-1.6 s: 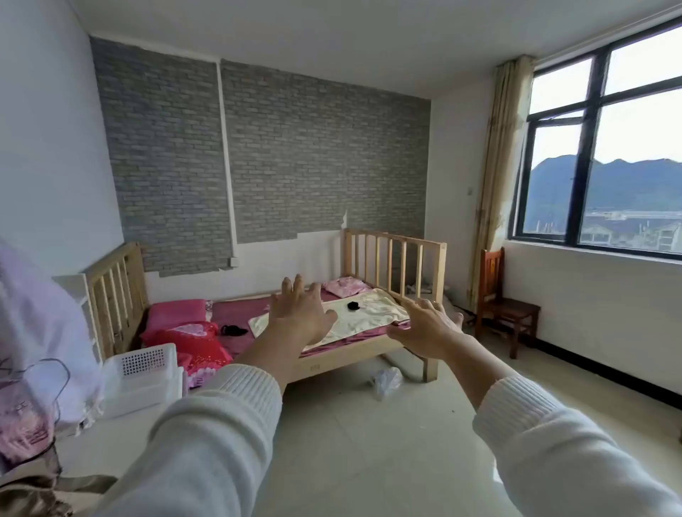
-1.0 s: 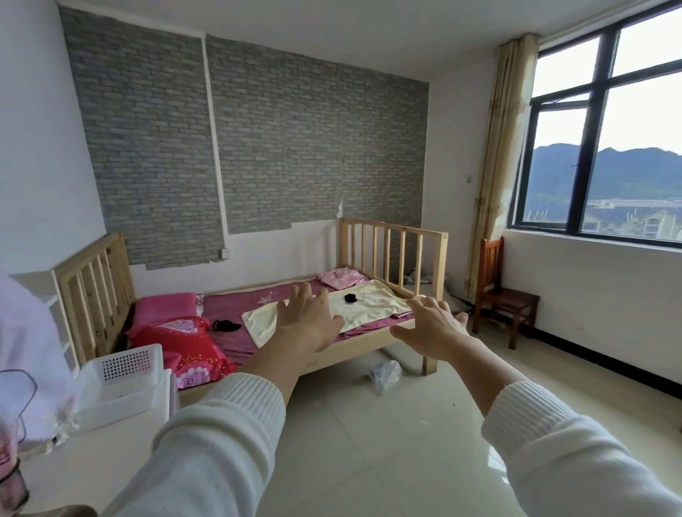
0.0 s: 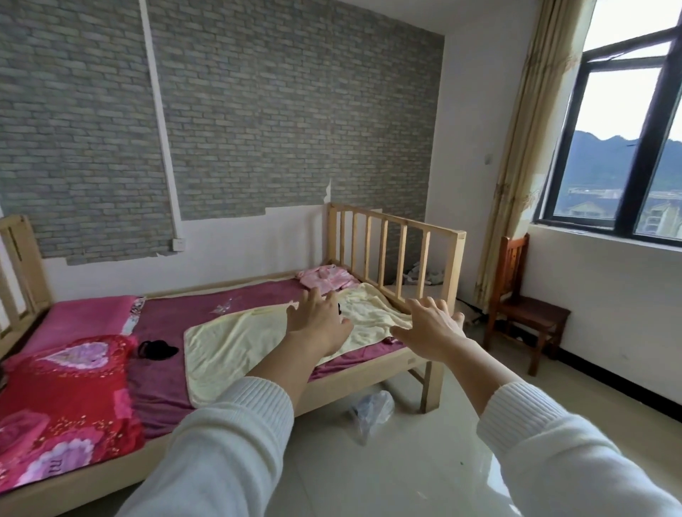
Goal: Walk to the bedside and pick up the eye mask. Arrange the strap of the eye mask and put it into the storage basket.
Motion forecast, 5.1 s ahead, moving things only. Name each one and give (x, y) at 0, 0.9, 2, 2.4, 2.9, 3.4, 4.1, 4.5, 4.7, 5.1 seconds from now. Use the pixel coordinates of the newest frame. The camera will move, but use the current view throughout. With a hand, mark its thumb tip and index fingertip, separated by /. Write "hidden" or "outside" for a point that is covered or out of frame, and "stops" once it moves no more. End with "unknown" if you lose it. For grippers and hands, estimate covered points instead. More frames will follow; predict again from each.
pink and black eye mask: (333, 309) (333, 309) (333, 309) (333, 308) (334, 293) (325, 268) (317, 258) (320, 260) (318, 259) (319, 252)
left hand: (349, 318)/(332, 293) (353, 254)/(346, 246) (331, 311)/(326, 311) (329, 311)/(329, 314) (331, 293)/(333, 292) (321, 271)/(323, 264) (318, 261)/(310, 262) (320, 261)/(316, 266) (317, 257)/(314, 259) (317, 257)/(316, 258)
right hand: (388, 326)/(403, 298) (368, 256)/(374, 248) (343, 307)/(346, 308) (340, 312)/(339, 314) (341, 295)/(342, 295) (334, 267)/(334, 268) (336, 251)/(341, 249) (340, 248)/(335, 249) (341, 252)/(338, 255) (333, 234)/(330, 237)

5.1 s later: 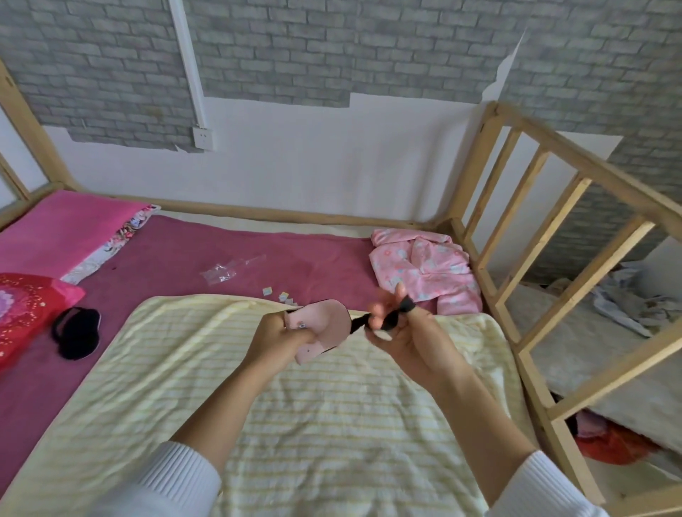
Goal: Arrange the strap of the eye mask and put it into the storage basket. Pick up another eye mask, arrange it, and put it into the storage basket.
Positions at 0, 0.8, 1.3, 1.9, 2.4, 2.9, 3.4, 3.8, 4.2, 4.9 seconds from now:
pink and black eye mask: (321, 328) (332, 332) (266, 405) outside hidden hidden hidden hidden hidden hidden
left hand: (312, 338)/(313, 335) (305, 326)/(304, 311) (270, 412)/(268, 423) outside unknown
right hand: (391, 288)/(373, 299) (356, 328)/(356, 328) (279, 409)/(278, 419) outside unknown

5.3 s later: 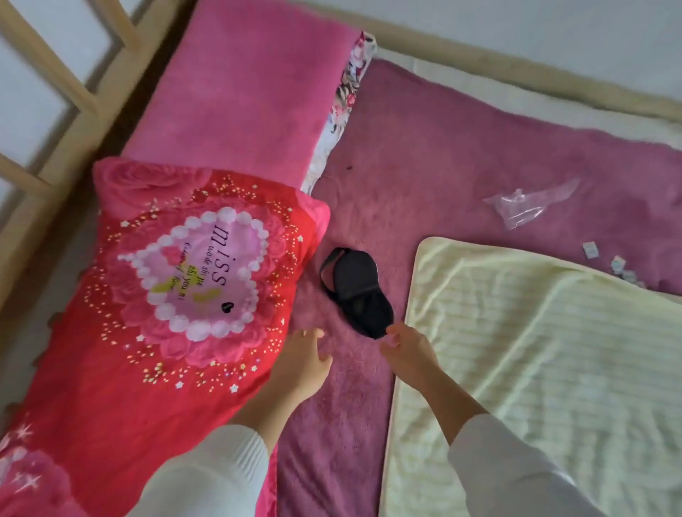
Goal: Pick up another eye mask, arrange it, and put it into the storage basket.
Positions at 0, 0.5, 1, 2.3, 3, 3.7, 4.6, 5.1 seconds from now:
purple and black eye mask: (361, 292) (358, 287) (359, 339) hidden hidden hidden hidden hidden
left hand: (327, 352)/(320, 332) (346, 318)/(347, 317) (346, 351)/(350, 340) unknown
right hand: (385, 345)/(386, 325) (375, 325)/(368, 307) (380, 366)/(360, 356) unknown

